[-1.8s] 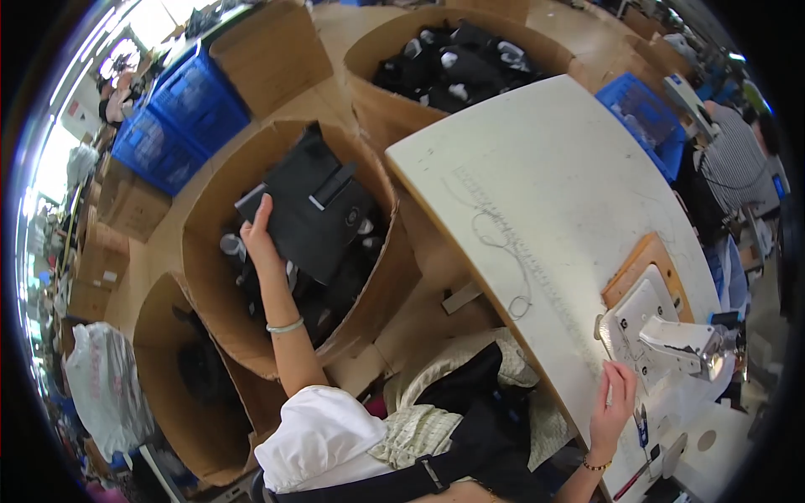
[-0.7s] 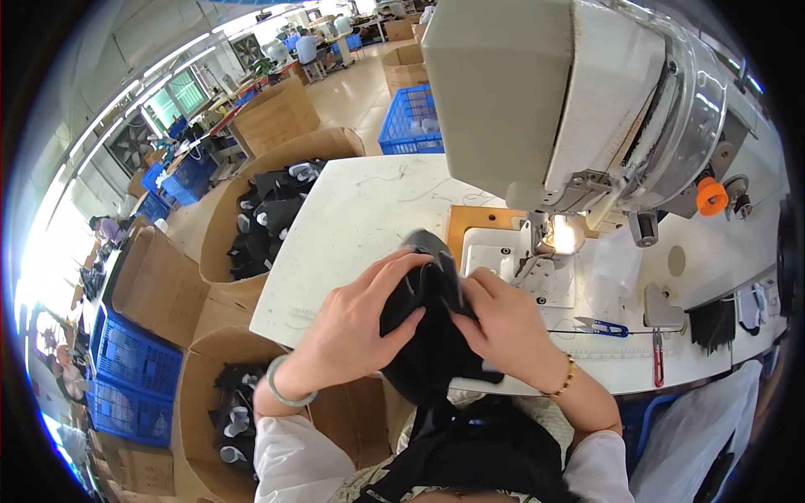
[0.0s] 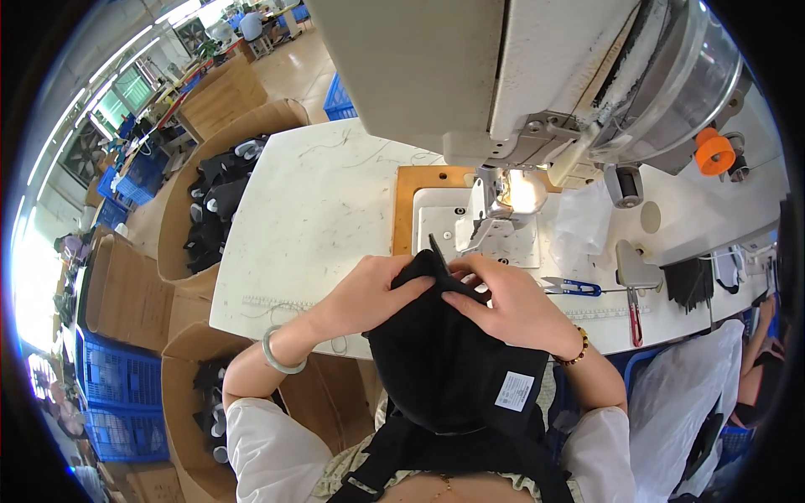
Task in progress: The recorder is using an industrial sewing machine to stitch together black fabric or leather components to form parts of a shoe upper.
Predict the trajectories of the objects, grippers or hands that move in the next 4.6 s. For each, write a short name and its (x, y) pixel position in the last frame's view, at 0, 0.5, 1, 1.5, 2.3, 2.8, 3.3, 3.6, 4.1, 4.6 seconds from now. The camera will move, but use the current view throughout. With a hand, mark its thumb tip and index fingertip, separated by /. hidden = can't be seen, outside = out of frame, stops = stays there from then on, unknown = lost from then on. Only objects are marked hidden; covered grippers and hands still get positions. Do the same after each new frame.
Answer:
black shoe upper: (450, 342) (451, 337) (387, 213) (415, 208) (460, 201) (462, 208) (466, 211) (470, 213) (474, 233) (489, 222)
left hand: (430, 284)/(423, 282) (422, 290)/(420, 276) (367, 153)/(352, 147) (456, 170)/(463, 149) (443, 180)/(446, 182) (443, 189)/(453, 174) (434, 200)/(457, 179) (437, 203)/(460, 178) (445, 218)/(465, 195) (450, 223)/(477, 195)
right hand: (453, 296)/(457, 273) (467, 287)/(472, 267) (580, 234)/(572, 225) (493, 164)/(503, 137) (541, 182)/(537, 170) (542, 205)/(529, 181) (541, 211)/(532, 194) (542, 214)/(528, 201) (541, 240)/(531, 221) (547, 247)/(515, 225)

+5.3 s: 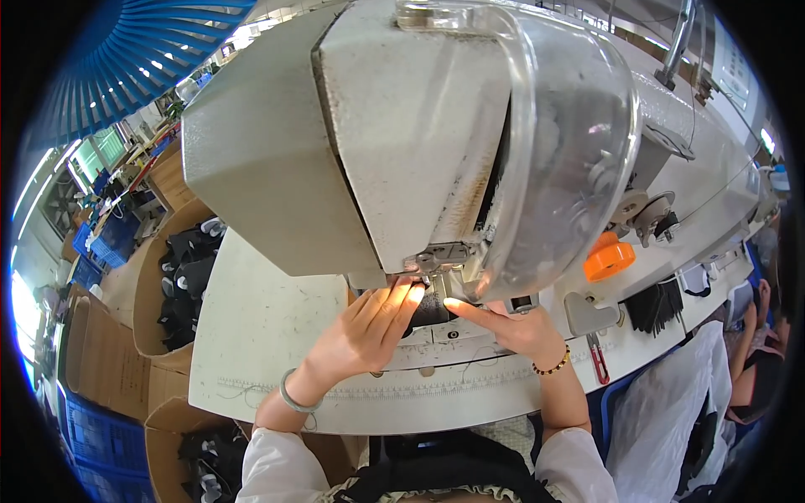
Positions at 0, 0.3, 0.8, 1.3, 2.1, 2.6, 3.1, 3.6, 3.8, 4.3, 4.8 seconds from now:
black shoe upper: (430, 308) (429, 308) (426, 305) (421, 302) (405, 301) (397, 301) hidden hidden hidden (417, 293) (425, 308)
left hand: (391, 314)/(410, 289) (392, 314)/(408, 289) (392, 301)/(404, 283) (389, 298)/(404, 286) (386, 292)/(389, 279) (386, 284)/(385, 271) (378, 252)/(378, 244) (356, 244)/(368, 233) (386, 267)/(396, 259) (388, 289)/(399, 278) (385, 308)/(411, 292)
right hand: (492, 318)/(451, 306) (490, 320)/(453, 309) (486, 310)/(480, 307) (490, 314)/(473, 299) (486, 297)/(471, 278) (474, 272)/(477, 246) (461, 234)/(461, 221) (460, 240)/(463, 229) (470, 259)/(467, 248) (484, 283)/(476, 270) (487, 286)/(477, 272)

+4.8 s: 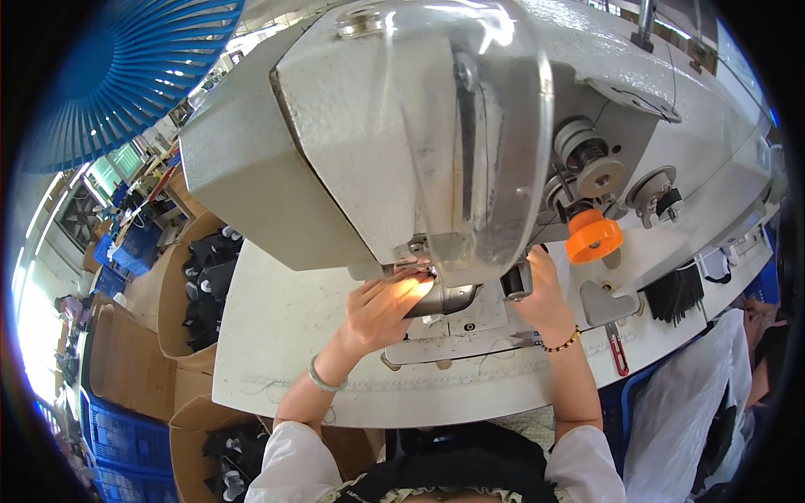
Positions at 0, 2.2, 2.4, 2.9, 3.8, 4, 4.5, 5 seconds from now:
black shoe upper: (438, 299) (444, 291) (447, 292) (425, 282) (413, 273) hidden hidden hidden
left hand: (400, 301)/(423, 283) (410, 293)/(424, 285) (415, 292)/(424, 291) (407, 284)/(425, 280) (407, 278)/(415, 272) stops
right hand: (499, 276)/(488, 261) (501, 281)/(495, 271) (503, 278)/(495, 272) (496, 284)/(488, 268) (485, 284)/(485, 259) (488, 284)/(484, 259) stops

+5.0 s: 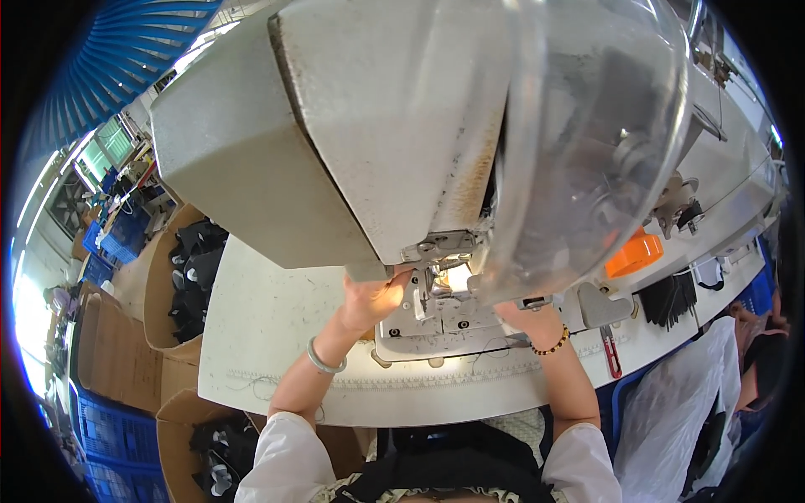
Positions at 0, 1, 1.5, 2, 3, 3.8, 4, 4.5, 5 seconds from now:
black shoe upper: hidden (371, 423) (413, 423) (409, 415) (419, 411) (421, 405) (419, 405) (417, 400) (274, 296)
blue-handled thread snips: (521, 338) (502, 355) (491, 364) (499, 343) (494, 351) (435, 346) (423, 345) (455, 329) (567, 330)
left hand: (402, 273)/(405, 265) (352, 345)/(360, 335) (427, 347)/(429, 348) (426, 342)/(426, 346) (389, 381)/(385, 343) (395, 356)/(399, 338) (393, 358)/(397, 338) (392, 348)/(397, 333) (213, 304)/(220, 301)
right hand: (489, 284)/(480, 265) (536, 343)/(537, 330) (490, 375)/(493, 345) (497, 355)/(501, 328) (464, 365)/(478, 353) (430, 364)/(444, 335) (422, 361)/(436, 332) (437, 346)/(453, 320) (566, 332)/(567, 317)

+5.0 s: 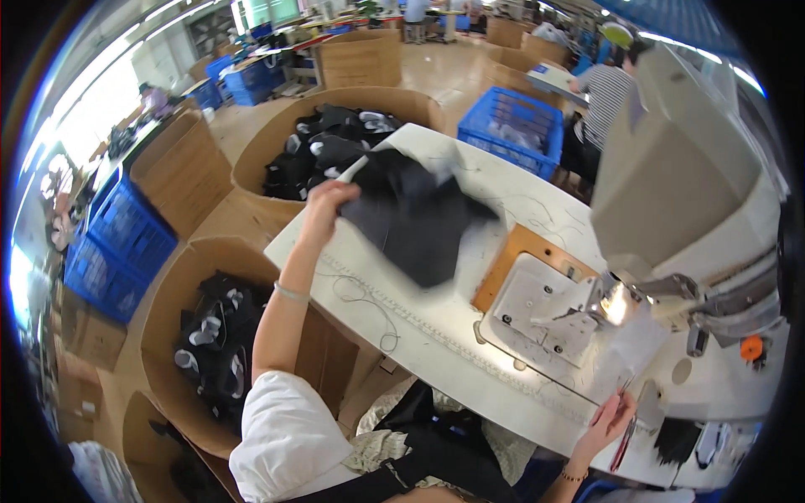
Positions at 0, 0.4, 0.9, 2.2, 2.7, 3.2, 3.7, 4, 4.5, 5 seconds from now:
black shoe upper: hidden hidden hidden (416, 283) (471, 280) (469, 254) (476, 348) (481, 340) (502, 249) (544, 279)
left hand: (351, 184)/(356, 186) (273, 230)/(273, 223) (245, 407)/(250, 413) (351, 241)/(351, 240) (445, 341)/(450, 332) (458, 291)/(463, 238) (472, 294)/(500, 264) (496, 291)/(493, 265) (501, 188)/(495, 184) (553, 250)/(568, 226)
right hand: (617, 403)/(624, 393) (599, 393)/(615, 387) (477, 366)/(475, 352) (458, 354)/(479, 297) (491, 329)/(524, 292) (502, 308)/(507, 279) (531, 319)/(539, 294) (526, 314)/(532, 294) (644, 336)/(644, 321) (598, 272)/(604, 267)

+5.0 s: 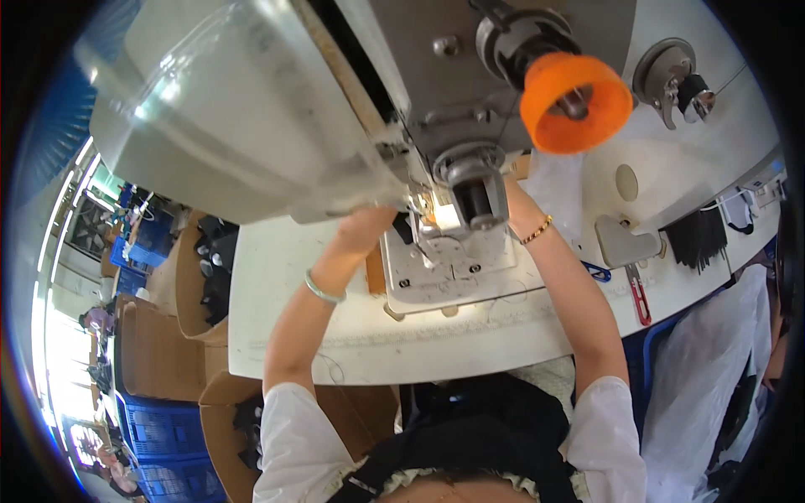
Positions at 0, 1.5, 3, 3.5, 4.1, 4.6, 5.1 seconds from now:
black shoe upper: (402, 226) (402, 223) (423, 226) (425, 230) (435, 235) stops
left hand: (398, 192)/(386, 164) (382, 213)/(388, 205) (386, 237)/(399, 208) (385, 242)/(400, 208) (393, 254)/(403, 219) stops
right hand: (441, 177)/(451, 163) (486, 212)/(467, 189) (512, 229)/(475, 221) (494, 233)/(494, 225) (496, 230)/(472, 219) (493, 234)/(483, 229) (491, 230)/(494, 230)

